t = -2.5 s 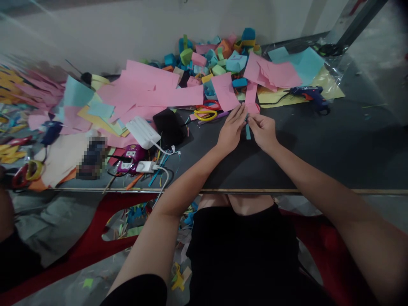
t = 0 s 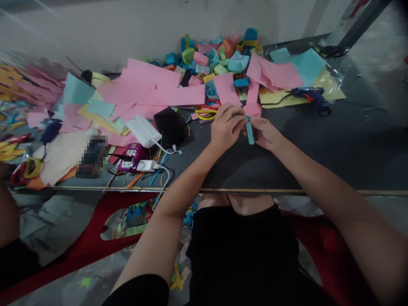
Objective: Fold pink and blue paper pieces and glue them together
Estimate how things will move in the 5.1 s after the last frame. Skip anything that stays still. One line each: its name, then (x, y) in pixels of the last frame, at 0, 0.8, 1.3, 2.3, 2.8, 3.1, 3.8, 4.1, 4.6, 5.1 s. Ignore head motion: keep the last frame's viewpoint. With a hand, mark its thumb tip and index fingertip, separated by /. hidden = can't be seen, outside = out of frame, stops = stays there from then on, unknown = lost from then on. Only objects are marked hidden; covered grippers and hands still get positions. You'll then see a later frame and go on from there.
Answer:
light blue paper strip: (250, 131) (248, 130) (248, 131) (243, 126) (251, 127) (250, 127) (249, 122) (244, 122) (244, 131) (244, 132)
left hand: (244, 118)/(243, 119) (244, 118)/(241, 118) (243, 120)/(241, 118) (243, 119)/(241, 123) (245, 127)/(245, 120) (247, 124)/(246, 119) (248, 121)/(249, 114) (247, 119)/(248, 116) (247, 118)/(248, 122) (244, 116)/(245, 122)
right hand: (246, 116)/(245, 122) (244, 118)/(246, 124) (247, 123)/(246, 126) (239, 127)/(241, 128) (241, 125)/(246, 128) (240, 122)/(244, 126) (244, 115)/(246, 126) (242, 120)/(243, 118) (247, 119)/(244, 120) (245, 122)/(242, 122)

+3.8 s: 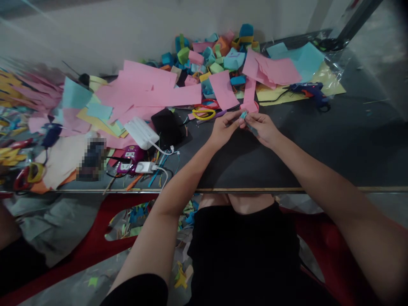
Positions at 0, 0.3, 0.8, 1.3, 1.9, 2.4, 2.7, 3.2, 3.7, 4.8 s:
light blue paper strip: (246, 120) (241, 120) (241, 130) (241, 131) (240, 132) (240, 134) (241, 135) (241, 134) (240, 136) (243, 121)
left hand: (245, 119)/(246, 113) (244, 118)/(245, 115) (244, 117)/(245, 120) (240, 114)/(242, 121) (244, 113)/(241, 122) (245, 116)/(242, 124) stops
right hand: (240, 114)/(243, 125) (238, 119)/(240, 116) (243, 117)/(241, 119) (241, 120)/(239, 121) (241, 122)/(240, 122) (240, 122)/(241, 123) (241, 122)/(241, 123) (241, 121)/(242, 123) (242, 122)/(243, 124) (243, 120)/(244, 119)

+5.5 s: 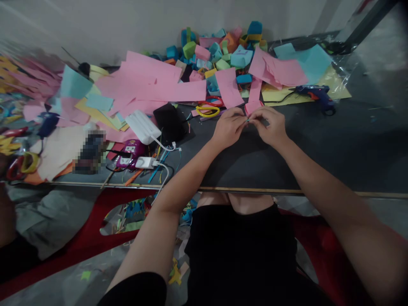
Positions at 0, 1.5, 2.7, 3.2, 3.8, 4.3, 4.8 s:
light blue paper strip: (247, 122) (247, 125) (241, 120) (242, 119) (244, 112) (243, 126) (251, 119)
left hand: (246, 121)/(247, 127) (247, 128)/(248, 131) (240, 117)/(242, 119) (241, 117)/(243, 119) (240, 112)/(242, 110) (243, 113)/(246, 111) (242, 117)/(243, 116)

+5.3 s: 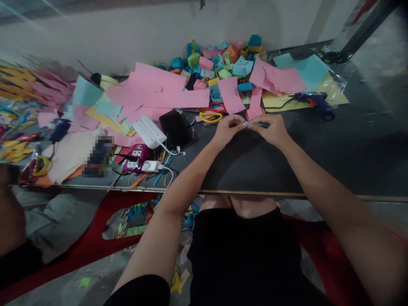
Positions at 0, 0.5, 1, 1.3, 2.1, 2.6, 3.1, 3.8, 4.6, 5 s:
light blue paper strip: (254, 125) (255, 123) (254, 122) (254, 122) (254, 128) (241, 131) (241, 132) (248, 122) stops

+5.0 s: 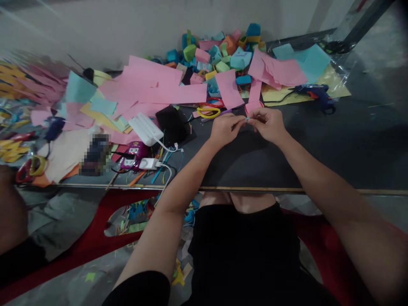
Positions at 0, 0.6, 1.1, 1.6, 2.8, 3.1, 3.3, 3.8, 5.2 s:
light blue paper strip: (247, 120) (245, 119) (242, 121) (249, 116) (248, 119) (249, 117) (245, 116) (243, 118) (245, 134)
left hand: (245, 120)/(245, 122) (244, 116)/(244, 116) (245, 117)/(247, 115) (247, 118)/(251, 114) (244, 119)/(246, 118) (245, 118)/(246, 116) (246, 117)/(246, 114) (246, 119)/(245, 120) (244, 135)/(241, 132)
right hand: (241, 120)/(246, 121) (243, 120)/(247, 122) (244, 118)/(248, 122) (246, 116)/(251, 117) (244, 117)/(249, 121) (245, 119)/(248, 117) (247, 116)/(250, 116) (245, 121)/(249, 121) (240, 137)/(245, 131)

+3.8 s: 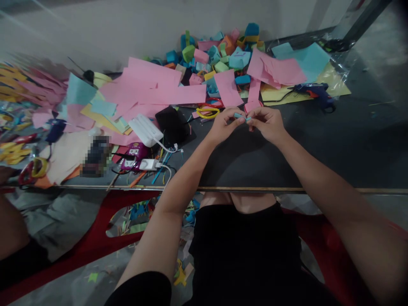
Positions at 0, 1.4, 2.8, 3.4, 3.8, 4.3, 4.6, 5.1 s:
light blue paper strip: (242, 118) (244, 133) (244, 119) (245, 115) (244, 113) (244, 116) (244, 116) (246, 113)
left hand: (245, 119)/(244, 119) (244, 135)/(240, 132) (244, 119)/(244, 115) (242, 115)/(243, 114) (242, 113)/(242, 113) (244, 115)/(243, 115) (244, 116)/(243, 116) (245, 116)/(246, 110)
right hand: (244, 121)/(248, 120) (239, 137)/(244, 131) (242, 120)/(244, 121) (243, 116)/(245, 115) (245, 115)/(245, 116) (245, 115)/(244, 120) (243, 117)/(245, 119) (248, 112)/(245, 115)

